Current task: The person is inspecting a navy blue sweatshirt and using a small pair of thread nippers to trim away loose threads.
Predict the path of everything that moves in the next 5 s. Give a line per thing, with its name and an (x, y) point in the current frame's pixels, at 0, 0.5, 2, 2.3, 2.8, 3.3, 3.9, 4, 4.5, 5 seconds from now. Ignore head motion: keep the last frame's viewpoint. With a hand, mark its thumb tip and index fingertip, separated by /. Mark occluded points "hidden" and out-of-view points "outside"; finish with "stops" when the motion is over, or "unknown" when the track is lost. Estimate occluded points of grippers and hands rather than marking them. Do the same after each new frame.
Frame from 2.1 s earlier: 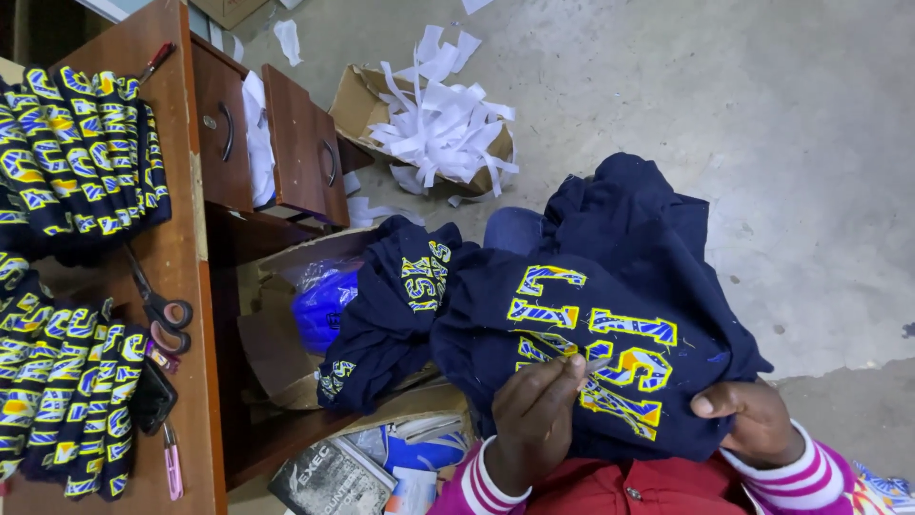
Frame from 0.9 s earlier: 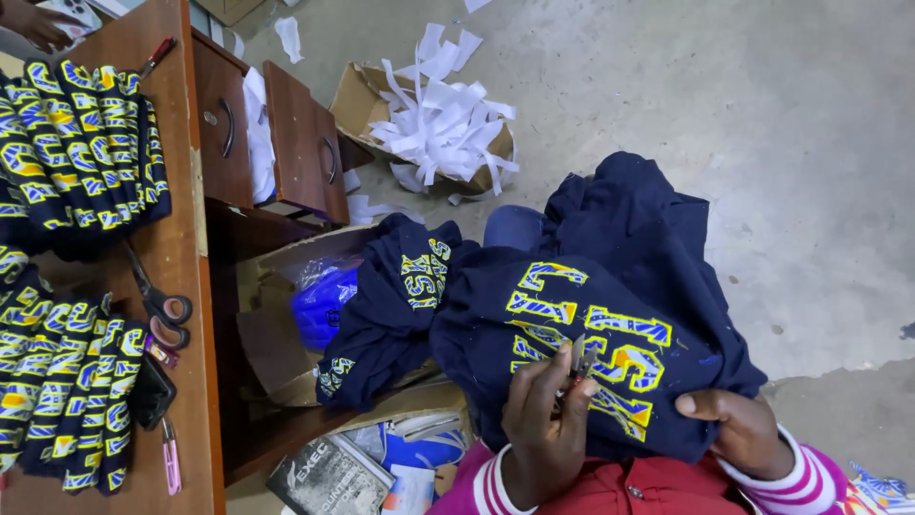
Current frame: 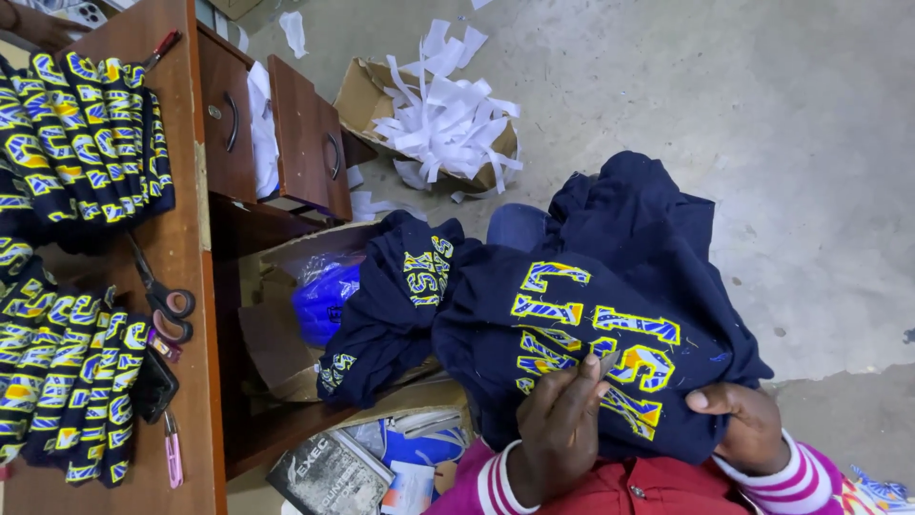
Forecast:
small red-handled thread nippers: (599, 368) (582, 342) (587, 351) stops
left hand: (595, 384)/(590, 359) (583, 353)/(576, 324) (584, 359)/(586, 337) (585, 363)/(575, 337) (582, 362)/(578, 336) (581, 365)/(572, 342) stops
right hand: (689, 399)/(645, 345) (660, 374)/(642, 335) (633, 372)/(623, 324) (647, 392)/(628, 356) (617, 379)/(604, 330) (620, 370)/(625, 314) (621, 372)/(616, 328) (621, 373)/(617, 327) (621, 372)/(621, 319) (623, 376)/(616, 327)

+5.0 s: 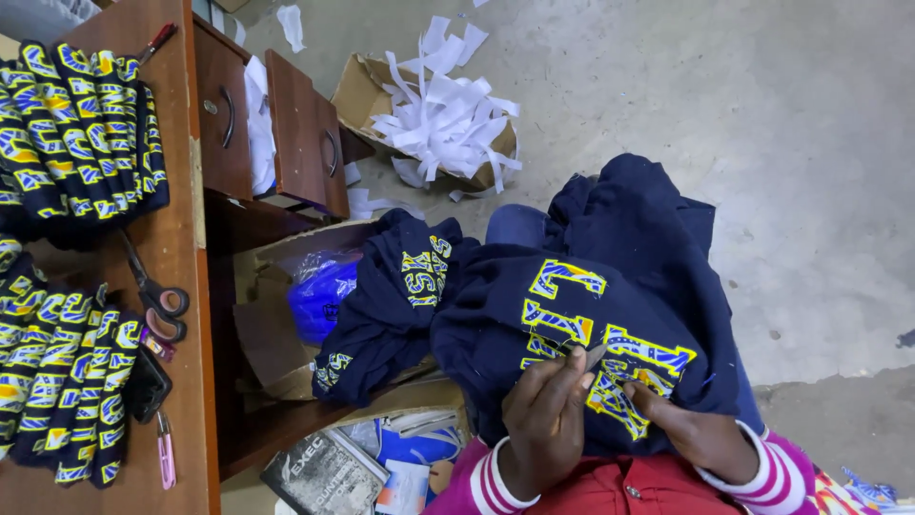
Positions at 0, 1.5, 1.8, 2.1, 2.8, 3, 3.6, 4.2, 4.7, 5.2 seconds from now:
small red-handled thread nippers: (589, 359) (590, 359) (579, 352) (564, 350) (568, 347) (562, 346) (600, 377) (595, 379) (610, 381) (607, 382)
left hand: (581, 375)/(577, 352) (575, 374)/(576, 350) (567, 363)/(569, 341) (568, 356)/(580, 338) (551, 342)/(571, 335) (556, 344)/(563, 333) (589, 383)/(583, 356) (596, 395)/(581, 362) (611, 400)/(595, 368) (609, 400)/(596, 368)
right hand: (625, 382)/(618, 331) (634, 408)/(615, 372) (624, 388)/(623, 327) (623, 392)/(624, 330) (624, 399)/(621, 324) (623, 401)/(619, 339) (622, 382)/(630, 319) (620, 387)/(617, 334) (622, 386)/(620, 364) (620, 382)/(630, 339)

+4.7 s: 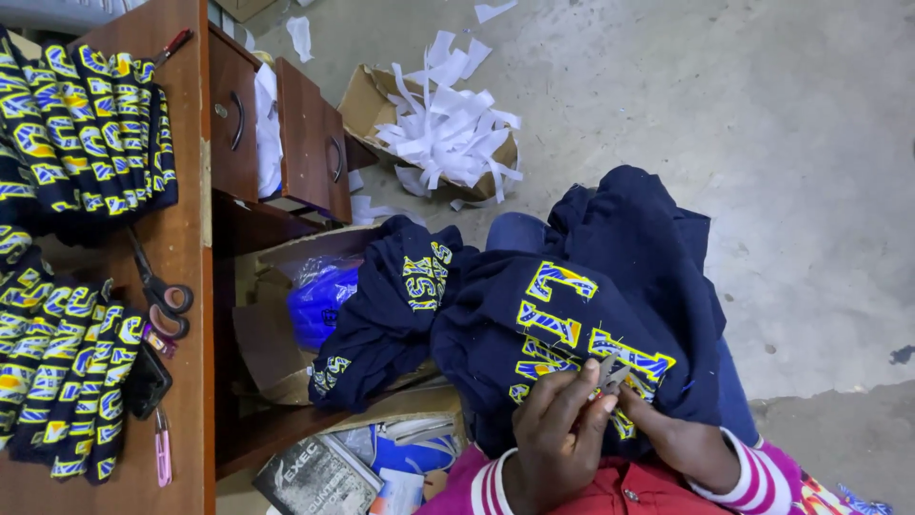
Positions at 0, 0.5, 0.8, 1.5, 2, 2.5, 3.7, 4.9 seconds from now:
right hand: (618, 388)/(616, 367) (616, 385)/(626, 342) (623, 399)/(618, 372) (620, 391)/(625, 352) (618, 388)/(661, 319) (618, 390)/(626, 364) (620, 392)/(626, 361) (624, 386)/(632, 358)

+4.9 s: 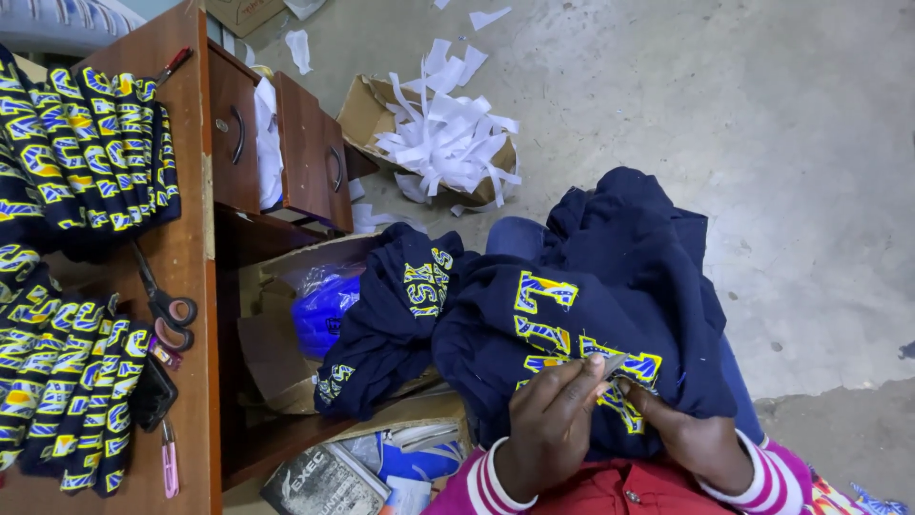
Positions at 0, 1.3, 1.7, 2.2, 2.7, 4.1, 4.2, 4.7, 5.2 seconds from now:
navy sweatshirt with ISK LIONS lettering: (586, 318) (597, 317) (590, 322) (590, 302) (601, 302) (612, 308) (613, 307) (608, 308) (613, 317)
small red-handled thread nippers: (606, 368) (519, 228) (558, 256) (592, 290) (563, 330) (626, 350) (629, 349) (612, 344) (655, 410)
left hand: (599, 383)/(596, 356) (546, 282)/(549, 260) (561, 278)/(574, 244) (572, 299)/(591, 269) (564, 333)/(576, 309) (619, 360)/(623, 326) (618, 359)/(627, 328) (623, 366)/(622, 323) (657, 427)/(670, 381)
right hand: (624, 387)/(632, 358) (700, 319)/(634, 318) (688, 249)/(685, 267) (686, 273)/(650, 284) (706, 264)/(686, 264) (682, 332)/(670, 292) (685, 335)/(672, 294) (702, 314)/(662, 306) (688, 367)/(668, 339)

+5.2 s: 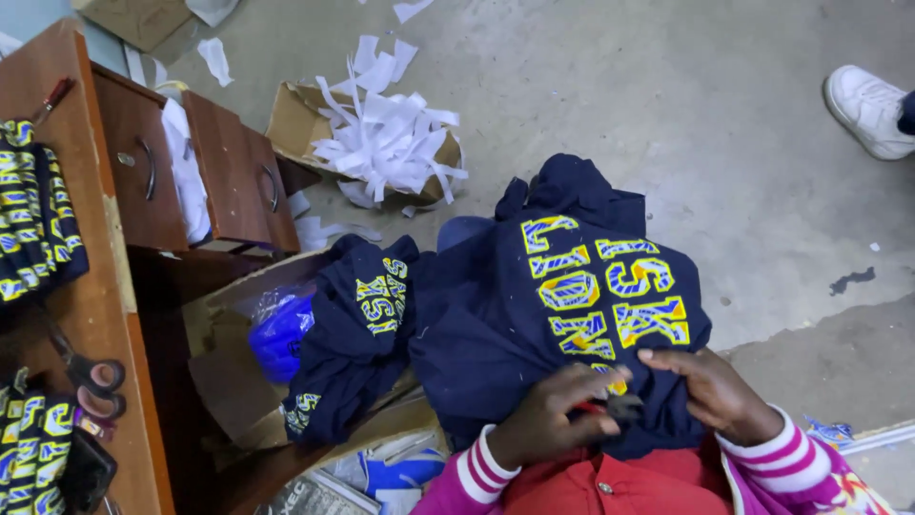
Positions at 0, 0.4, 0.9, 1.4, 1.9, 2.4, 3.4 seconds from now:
small red-handled thread nippers: (609, 408) (582, 380) (589, 380) (561, 366) (565, 365) (624, 423) (596, 379)
left hand: (613, 424)/(621, 375) (583, 381)/(585, 360) (587, 388)/(592, 363) (570, 384)/(570, 360) (567, 379)/(576, 362) (625, 440)/(632, 386) (601, 388)/(612, 353)
right hand: (638, 355)/(618, 326) (636, 342)/(620, 321) (636, 346)/(617, 320) (653, 385)/(643, 349) (650, 347)/(631, 329) (659, 280)/(630, 264) (632, 316)/(603, 290)

